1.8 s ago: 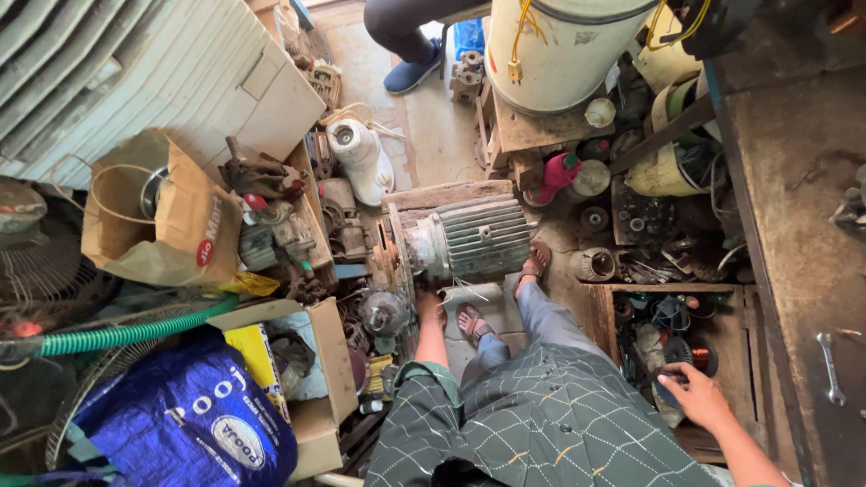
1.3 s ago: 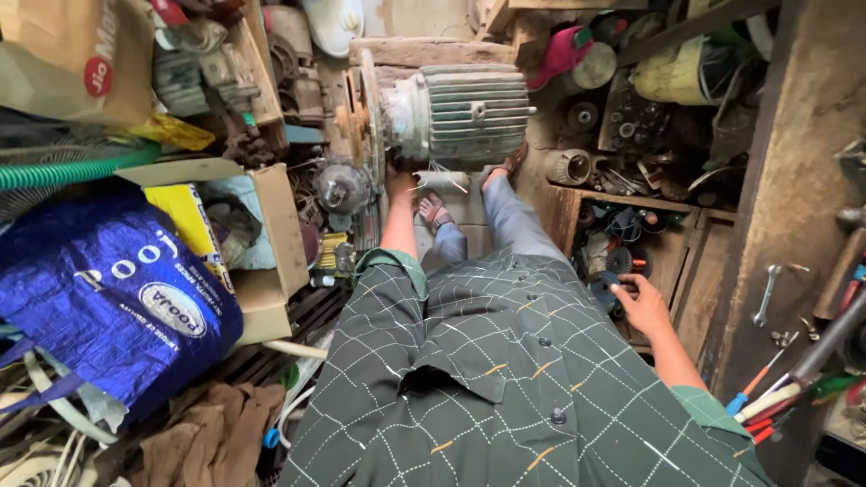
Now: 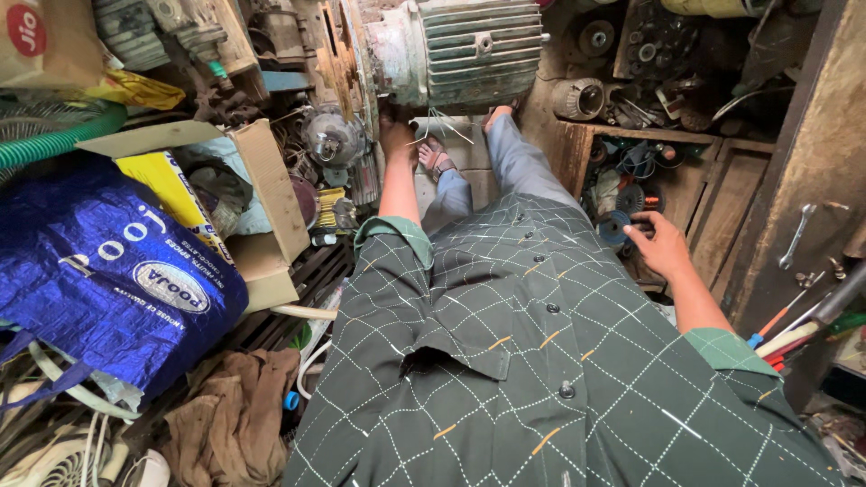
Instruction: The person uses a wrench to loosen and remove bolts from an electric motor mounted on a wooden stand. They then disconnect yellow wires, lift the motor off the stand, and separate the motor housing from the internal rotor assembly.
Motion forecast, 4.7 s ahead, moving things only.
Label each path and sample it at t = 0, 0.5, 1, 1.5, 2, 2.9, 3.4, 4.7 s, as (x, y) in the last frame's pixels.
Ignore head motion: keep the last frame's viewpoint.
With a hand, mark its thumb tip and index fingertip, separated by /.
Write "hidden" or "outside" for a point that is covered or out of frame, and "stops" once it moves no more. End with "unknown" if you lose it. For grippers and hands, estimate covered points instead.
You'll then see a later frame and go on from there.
left hand: (407, 91)/(391, 80) (403, 85)/(396, 85) (402, 94)/(387, 80) (400, 96)/(390, 89) (397, 86)/(399, 89) (532, 163)/(562, 164) (605, 211)/(613, 191) (254, 89)/(291, 74)
right hand: (627, 230)/(635, 218) (630, 226)/(638, 214) (625, 228)/(633, 216) (614, 224)/(621, 210) (606, 208)/(616, 195) (549, 192)/(555, 174) (703, 236)/(706, 231) (512, 112)/(521, 102)

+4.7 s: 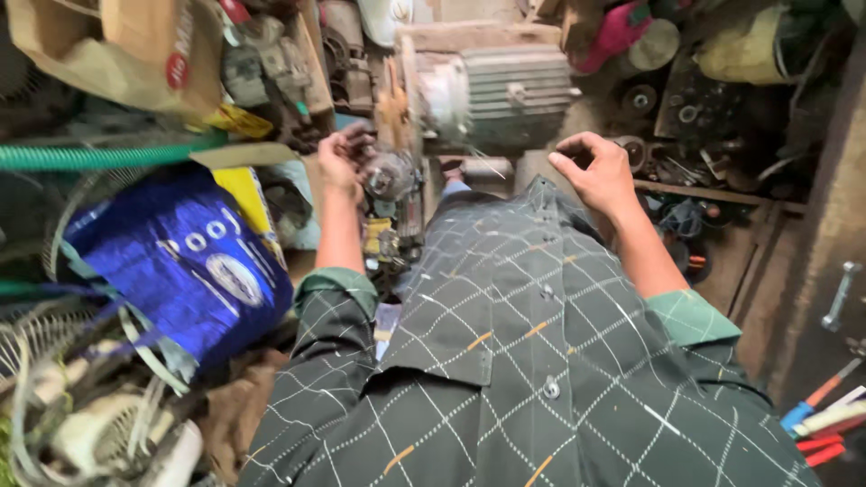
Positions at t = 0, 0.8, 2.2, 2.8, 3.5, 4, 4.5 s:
ribbed grey motor housing: (514, 97) (512, 91) (497, 106) (486, 114) (497, 116) (525, 103) (515, 114)
rotor assembly with rusty flange: (422, 101) (423, 106) (398, 118) (382, 120) (397, 116) (427, 112) (420, 117)
left hand: (333, 130)/(364, 120) (380, 83)/(412, 99) (355, 58)/(390, 73) (338, 63)/(367, 76) (351, 83)/(365, 73) (373, 75)/(402, 75) (373, 86)/(402, 96)
right hand: (553, 157)/(562, 149) (555, 96)/(566, 103) (669, 202)/(666, 221) (517, 359)/(517, 359) outside unknown

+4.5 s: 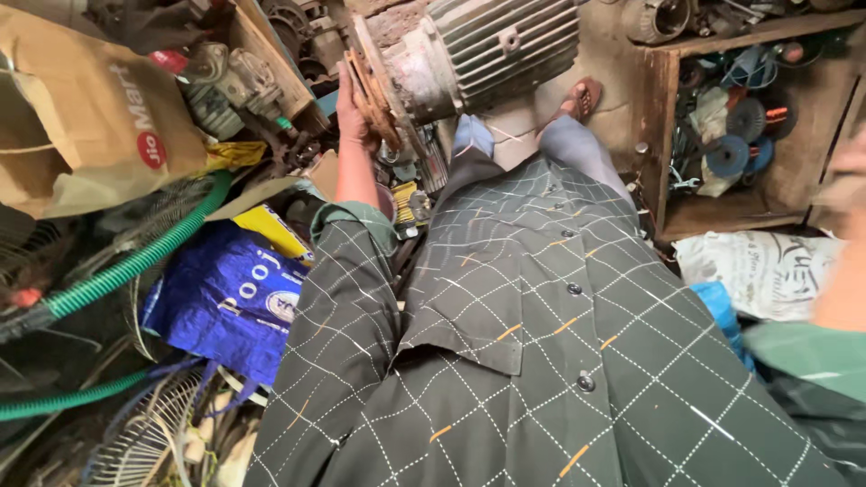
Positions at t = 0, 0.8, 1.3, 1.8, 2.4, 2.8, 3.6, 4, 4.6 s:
ribbed grey motor housing: (506, 43) (501, 37) (487, 34) (481, 27) (499, 34) (489, 60) (571, 134) (586, 162) (540, 145)
rotor assembly with rusty flange: (399, 84) (402, 82) (394, 71) (394, 80) (402, 80) (394, 85) (503, 152) (555, 191) (536, 166)
left hand: (336, 67)/(371, 62) (349, 65)/(370, 53) (339, 42)/(372, 40) (336, 32)/(372, 31) (342, 32)/(380, 42) (338, 35)/(378, 46) (465, 86)/(488, 95) (511, 166)/(526, 166) (497, 162)/(504, 163)
right hand: outside/(865, 99) (628, 56)/(627, 55) unknown

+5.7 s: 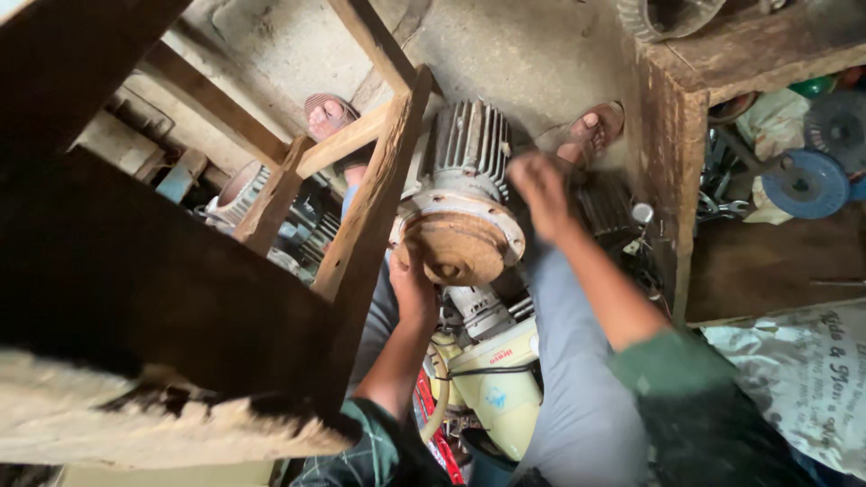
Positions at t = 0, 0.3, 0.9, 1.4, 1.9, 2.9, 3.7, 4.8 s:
ribbed grey motor housing: (467, 146) (478, 143) (500, 111) (500, 111) (500, 111) (500, 111) (500, 111) hidden
rotor assembly with rusty flange: (457, 235) (476, 235) (498, 220) (500, 231) outside outside outside outside
left hand: (409, 246)/(419, 238) (441, 245)/(448, 238) (462, 231)/(464, 218) (461, 250)/(462, 236) (430, 480)/(458, 441) outside/(16, 408) outside outside
right hand: (507, 148)/(499, 150) (521, 189)/(517, 191) (555, 179)/(560, 167) (560, 198)/(560, 190) outside outside outside outside

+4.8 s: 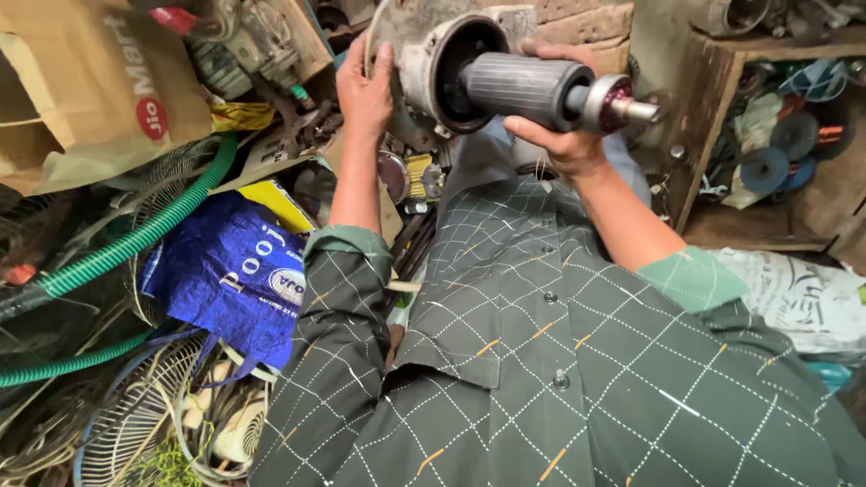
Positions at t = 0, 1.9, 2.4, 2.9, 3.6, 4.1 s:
ribbed grey motor housing: hidden (599, 79) (590, 85) (615, 86) (737, 180) outside
rotor assembly with rusty flange: (490, 81) hidden hidden (350, 99) (478, 38) (468, 50)
right hand: (508, 125)/(548, 49) (596, 48)/(632, 55) (578, 74)/(591, 79) (609, 80)/(633, 74) (776, 257)/(814, 227) outside

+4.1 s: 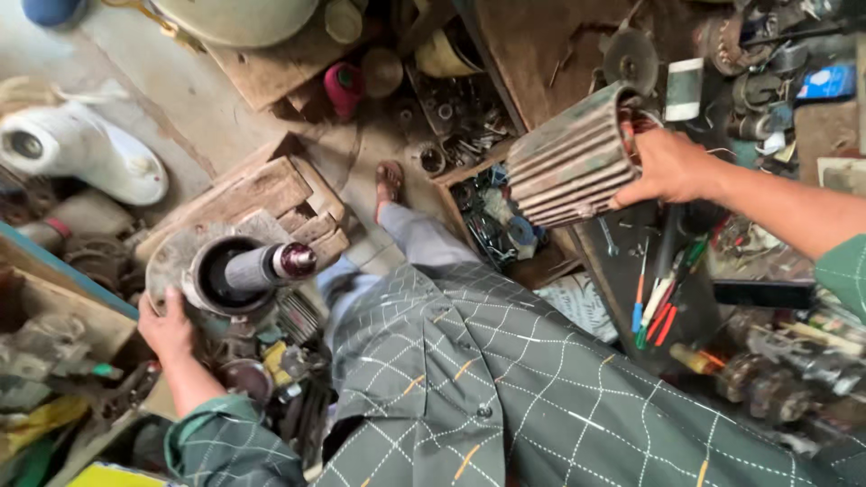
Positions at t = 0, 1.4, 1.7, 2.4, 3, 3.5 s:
ribbed grey motor housing: (579, 158) (584, 128) (573, 111) (576, 98) (585, 111) (585, 111)
rotor assembly with rusty flange: (237, 273) (245, 274) (244, 271) (250, 254) (241, 253) (213, 274)
left hand: (173, 281)/(161, 276) (179, 288)/(172, 282) (179, 284)/(166, 278) (180, 260)/(172, 250) (175, 271)/(160, 270) (160, 290)/(141, 289)
right hand: (621, 203)/(608, 168) (584, 146)/(597, 128) (554, 102)/(582, 106) (564, 28)/(609, 68) (630, 106)/(641, 103) (640, 142)/(648, 137)

